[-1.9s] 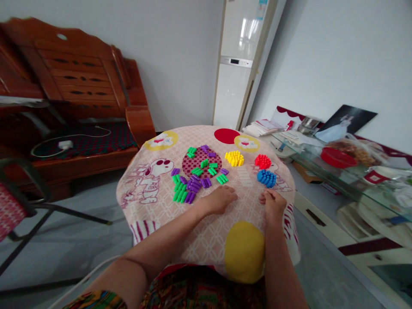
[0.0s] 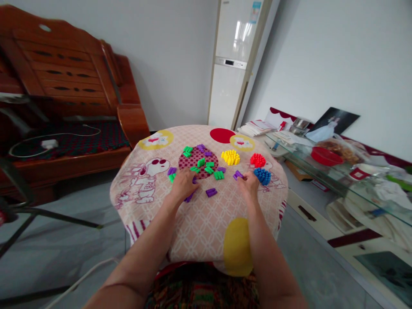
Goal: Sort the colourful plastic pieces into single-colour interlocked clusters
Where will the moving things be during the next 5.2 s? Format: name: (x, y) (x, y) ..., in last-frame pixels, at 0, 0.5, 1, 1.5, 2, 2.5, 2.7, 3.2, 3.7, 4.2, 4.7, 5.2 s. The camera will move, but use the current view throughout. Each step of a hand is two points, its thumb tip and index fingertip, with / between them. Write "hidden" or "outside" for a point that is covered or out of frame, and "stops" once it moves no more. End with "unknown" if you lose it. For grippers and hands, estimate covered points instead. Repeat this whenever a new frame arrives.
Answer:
purple plastic piece: hidden (193, 184) (221, 168) (231, 172) (234, 174) (233, 176) (238, 175) stops
purple plastic piece: (221, 169) (221, 169) (221, 169) (221, 169) (221, 169) (221, 169) (221, 169) (221, 169) (226, 170) (234, 169) stops
left hand: (198, 184)/(198, 179) (194, 188)/(197, 182) (220, 173)/(224, 169) (229, 174)/(233, 170) (235, 178)/(240, 173) (232, 181)/(237, 171) (238, 180)/(242, 173) (239, 179)/(241, 168) (223, 172)/(224, 170) (232, 172)/(237, 167) (224, 163)/(227, 156) (202, 151)/(206, 147)
right hand: (239, 177)/(239, 178) (241, 171)/(241, 170) stops

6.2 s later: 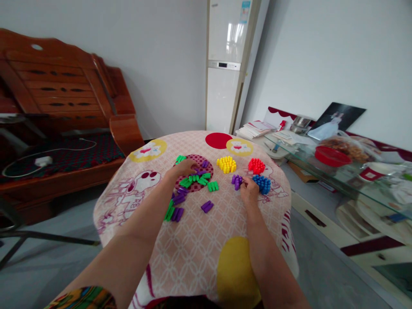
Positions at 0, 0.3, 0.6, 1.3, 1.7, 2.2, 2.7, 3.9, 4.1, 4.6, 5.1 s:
purple plastic piece: (195, 167) (194, 170) (201, 167) (230, 182) (230, 179) (224, 180) (228, 181) hidden hidden hidden hidden
purple plastic piece: (179, 199) (179, 199) (179, 199) (179, 199) (179, 199) (179, 199) (179, 199) (183, 195) (199, 189) (232, 179) hidden
left hand: (194, 173)/(198, 171) (193, 166)/(197, 165) (202, 162)/(205, 161) (225, 184)/(231, 181) (226, 182)/(231, 178) (220, 182)/(223, 179) (226, 186)/(224, 183) (179, 199)/(182, 195) (194, 184)/(196, 182) (230, 175)/(230, 176) (212, 178)/(213, 174)
right hand: (244, 184)/(240, 178) (244, 184)/(240, 178) (244, 182)/(240, 178) (246, 175)/(243, 179) (239, 176)/(237, 183) (246, 181)/(244, 186) stops

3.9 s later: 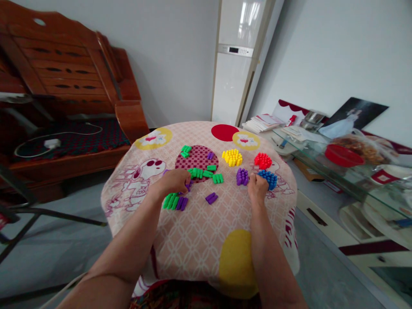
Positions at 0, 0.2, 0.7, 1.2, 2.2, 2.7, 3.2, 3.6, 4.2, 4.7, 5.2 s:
purple plastic piece: (167, 173) (167, 173) (167, 173) (167, 173) (167, 173) (167, 173) (167, 173) (167, 173) (167, 173) (188, 167) (210, 160)
purple plastic piece: (175, 183) (175, 183) (175, 183) (175, 183) (215, 178) (233, 176) (236, 184) (237, 182) (238, 178) hidden hidden
purple plastic piece: (187, 185) (203, 180) (237, 172) hidden hidden hidden hidden hidden hidden hidden hidden
left hand: (184, 189)/(186, 185) (199, 175)/(202, 173) (236, 168)/(235, 169) (217, 169)/(218, 166) (204, 170)/(206, 167) (233, 183)/(234, 177) (229, 181)/(234, 178) (237, 188)/(236, 182) (237, 174)/(235, 175) (182, 168)/(181, 162) (209, 164)/(211, 164)

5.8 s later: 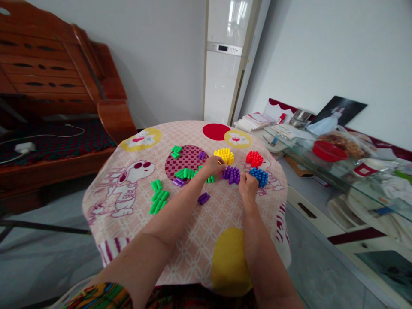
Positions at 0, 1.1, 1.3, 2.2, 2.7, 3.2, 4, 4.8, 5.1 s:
purple plastic piece: (203, 198) (203, 198) (203, 198) (203, 198) (203, 198) (203, 198) (203, 198) (214, 196) (229, 184)
purple plastic piece: (202, 155) (202, 155) (202, 155) (218, 169) (219, 168) hidden hidden hidden hidden
purple plastic piece: (178, 182) (178, 182) (178, 182) (178, 182) (178, 182) (198, 181) (227, 179) hidden hidden
left hand: (224, 168)/(225, 166) (228, 165)/(224, 173) (225, 163)/(222, 169) (218, 166)/(218, 166) (218, 170)/(220, 166) (180, 178)/(181, 177) (224, 177)/(229, 180) (212, 197)/(215, 196) (229, 185)/(231, 183)

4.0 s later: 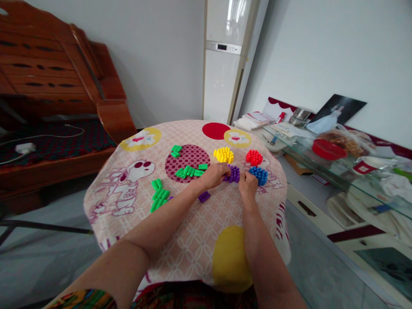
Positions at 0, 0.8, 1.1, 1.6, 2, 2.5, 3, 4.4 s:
purple plastic piece: (204, 197) (214, 195) (229, 183) hidden hidden hidden hidden hidden
purple plastic piece: (172, 202) (172, 202) (172, 202) (172, 202) (172, 202) (190, 191) (226, 179) hidden
green plastic piece: (209, 177) (209, 177) (209, 177) (209, 177) (209, 177) (209, 177) hidden (207, 190)
green plastic piece: (203, 167) (203, 167) (203, 167) (203, 167) (203, 167) (203, 167) (203, 167) (201, 183)
left hand: (224, 176)/(229, 178) (212, 195)/(215, 194) (228, 183)/(230, 182) (233, 183)/(232, 177) (182, 193)/(184, 188) (185, 191)/(189, 193) (222, 180)/(225, 179) (201, 191)/(206, 183)
right hand: (242, 172)/(239, 179) (244, 171)/(240, 178) (244, 171)/(239, 177) (243, 170)/(239, 178) (244, 171)/(240, 178) (244, 171)/(240, 178) (243, 171)/(239, 178) (218, 182)/(215, 184)

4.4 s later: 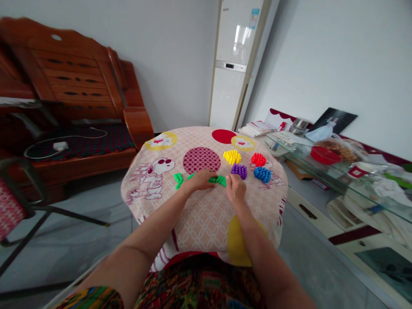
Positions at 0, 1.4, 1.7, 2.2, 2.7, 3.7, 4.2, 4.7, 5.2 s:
green plastic piece: (222, 181) (219, 193) (230, 190) (255, 191) (252, 191) stops
green plastic piece: (184, 186) (184, 186) (184, 186) (187, 186) (185, 189) (246, 189) (242, 190) (242, 187) (247, 190)
left hand: (214, 185)/(218, 179) (174, 184)/(179, 179) (181, 186)/(181, 181) (188, 187)/(185, 183) (187, 187)/(183, 182) (246, 198)/(246, 186) (239, 192)/(241, 183) (241, 188)/(242, 188) (248, 196)/(246, 189)
right hand: (229, 177)/(226, 180) (216, 195)/(217, 193) (229, 192)/(227, 187) (255, 193)/(253, 186) (251, 194)/(250, 191) (256, 190)/(254, 199) stops

